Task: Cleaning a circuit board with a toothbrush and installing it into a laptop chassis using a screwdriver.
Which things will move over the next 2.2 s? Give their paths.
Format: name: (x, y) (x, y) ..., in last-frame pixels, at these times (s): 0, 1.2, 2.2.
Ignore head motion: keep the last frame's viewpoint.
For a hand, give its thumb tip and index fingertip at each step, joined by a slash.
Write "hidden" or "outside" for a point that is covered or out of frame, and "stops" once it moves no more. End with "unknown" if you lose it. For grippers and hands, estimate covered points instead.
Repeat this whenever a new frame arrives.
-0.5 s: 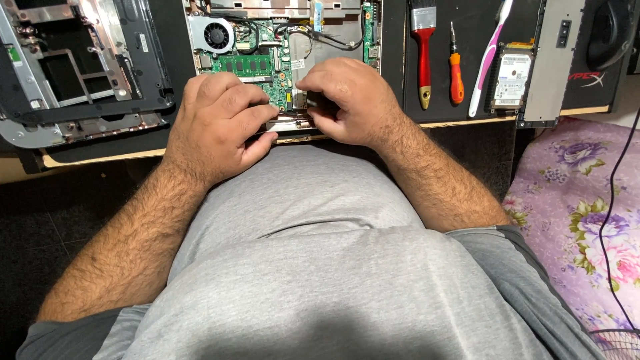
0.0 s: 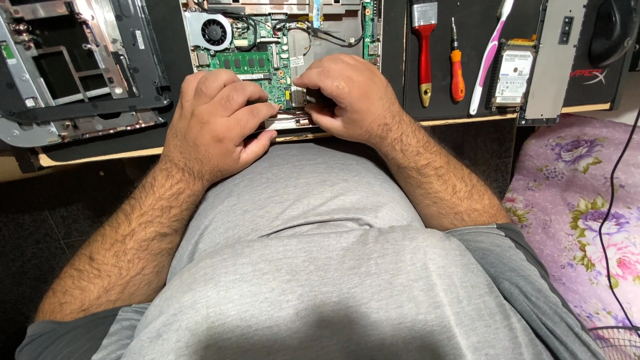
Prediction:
small wireless card with white label: (299, 97) (382, 94) (567, 27)
right hand: (311, 103)/(296, 82) (386, 103)/(399, 99) (572, 41)/(566, 43)

